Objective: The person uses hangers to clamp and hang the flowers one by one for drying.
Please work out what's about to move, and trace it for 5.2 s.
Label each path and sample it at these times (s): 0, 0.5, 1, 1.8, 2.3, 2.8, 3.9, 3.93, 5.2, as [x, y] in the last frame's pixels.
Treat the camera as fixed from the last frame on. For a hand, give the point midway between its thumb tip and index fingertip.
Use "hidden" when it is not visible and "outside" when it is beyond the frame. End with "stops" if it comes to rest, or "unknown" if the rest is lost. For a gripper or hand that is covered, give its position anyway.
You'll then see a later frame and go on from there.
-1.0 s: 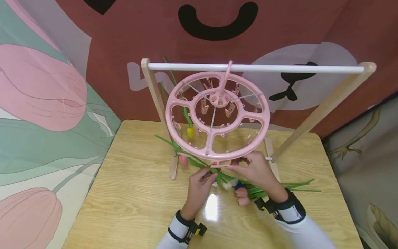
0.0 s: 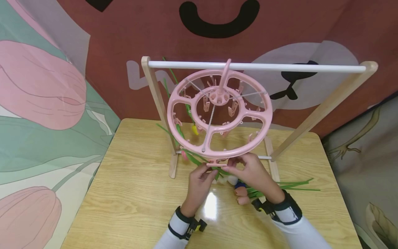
pink round clip hanger: [220, 113] [229, 115] stops
white tulip: [203, 161] [198, 159] [200, 159] [235, 163] stops
light blue tulip: [234, 181] [234, 181] [234, 181] [234, 181] [234, 181] [234, 181] [257, 181] [256, 181] [253, 177]
left hand: [219, 166] [217, 166] [222, 169] [223, 178] [231, 188] [242, 194] [244, 183] [244, 183] [237, 182]
right hand: [226, 163] [246, 162] [267, 166] [281, 174] [289, 180] [292, 186] [291, 176] [291, 176] [296, 143]

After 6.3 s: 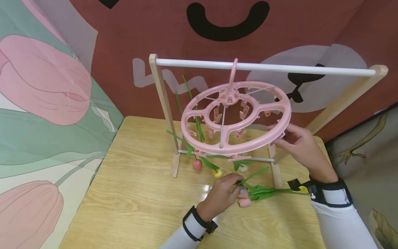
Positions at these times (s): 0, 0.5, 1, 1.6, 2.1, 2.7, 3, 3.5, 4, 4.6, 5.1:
pink round clip hanger: [235, 116] [234, 116] [232, 117] [227, 118] [225, 117] [226, 116] [226, 116] [229, 118] [246, 121] [247, 125] [232, 122]
light blue tulip: [248, 180] [243, 178] [234, 173] [228, 166] [227, 165] [228, 165] [230, 165] [228, 164] [224, 164] [214, 158] [229, 161]
left hand: [246, 184] [244, 182] [240, 180] [239, 171] [240, 169] [240, 173] [241, 174] [239, 173] [234, 169] [221, 165] [206, 169]
right hand: [273, 133] [270, 138] [266, 149] [256, 165] [248, 170] [261, 158] [280, 132] [278, 131] [290, 147] [276, 156] [268, 160]

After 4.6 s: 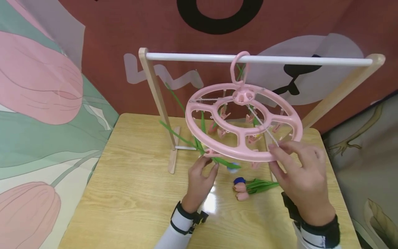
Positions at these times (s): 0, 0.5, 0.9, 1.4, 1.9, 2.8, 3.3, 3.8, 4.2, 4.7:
pink round clip hanger: [244, 120] [228, 117] [239, 118] [235, 116] stops
light blue tulip: [210, 156] [228, 158] stops
pale pink tulip: [256, 185] [256, 185] [256, 185] [256, 185] [256, 185] [260, 183] [264, 181] [271, 175] [268, 179] [265, 176]
left hand: [219, 161] [204, 165] [201, 165] [207, 171] [219, 184] [246, 188] [248, 186] [256, 181] [254, 183] [248, 183]
right hand: [273, 151] [265, 155] [291, 158] [306, 165] [292, 180] [289, 182] [292, 180] [291, 174] [279, 175] [300, 183]

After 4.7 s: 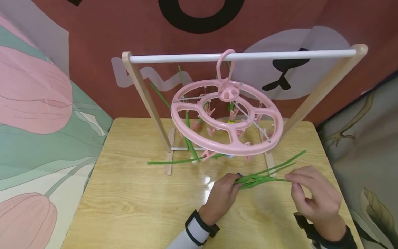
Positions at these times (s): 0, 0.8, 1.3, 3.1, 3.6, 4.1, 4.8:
pale pink tulip: [258, 174] [229, 173] [224, 172] [225, 168] [223, 168] [203, 164] [194, 160]
left hand: [243, 181] [237, 180] [235, 176] [234, 170] [232, 169] [219, 166] [206, 162]
right hand: [291, 179] [253, 150] [246, 155] [271, 151] [270, 121] [280, 138] [270, 147]

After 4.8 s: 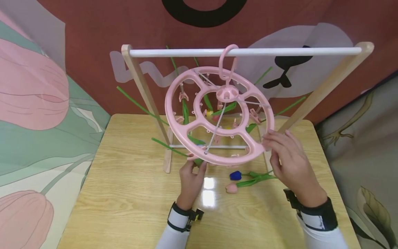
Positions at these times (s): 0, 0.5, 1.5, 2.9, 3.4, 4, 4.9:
pale pink tulip: [194, 158] [197, 158] [217, 162] stops
pale pink tulip: [249, 183] [249, 183] [249, 183] [259, 172] [255, 172] [242, 177] [236, 171]
left hand: [206, 159] [206, 159] [226, 193] [245, 179] [242, 178] [243, 181] [241, 173]
right hand: [271, 146] [287, 152] [285, 168] [286, 163] [313, 159] [261, 154] [253, 154]

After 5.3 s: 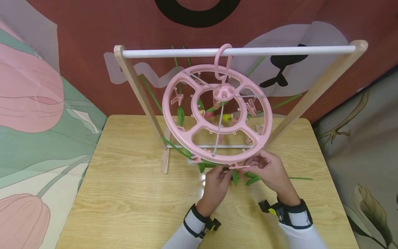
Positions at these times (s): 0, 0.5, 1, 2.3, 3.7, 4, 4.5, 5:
dark blue tulip: [254, 178] [254, 178] [254, 178] [254, 178] [260, 174] [261, 173] [262, 166] [256, 163]
left hand: [235, 167] [236, 166] [236, 166] [228, 184] [257, 175] [256, 172] [256, 169] [253, 164]
right hand: [245, 161] [243, 163] [267, 151] [295, 179] [296, 175] [298, 169] [301, 159] [311, 152]

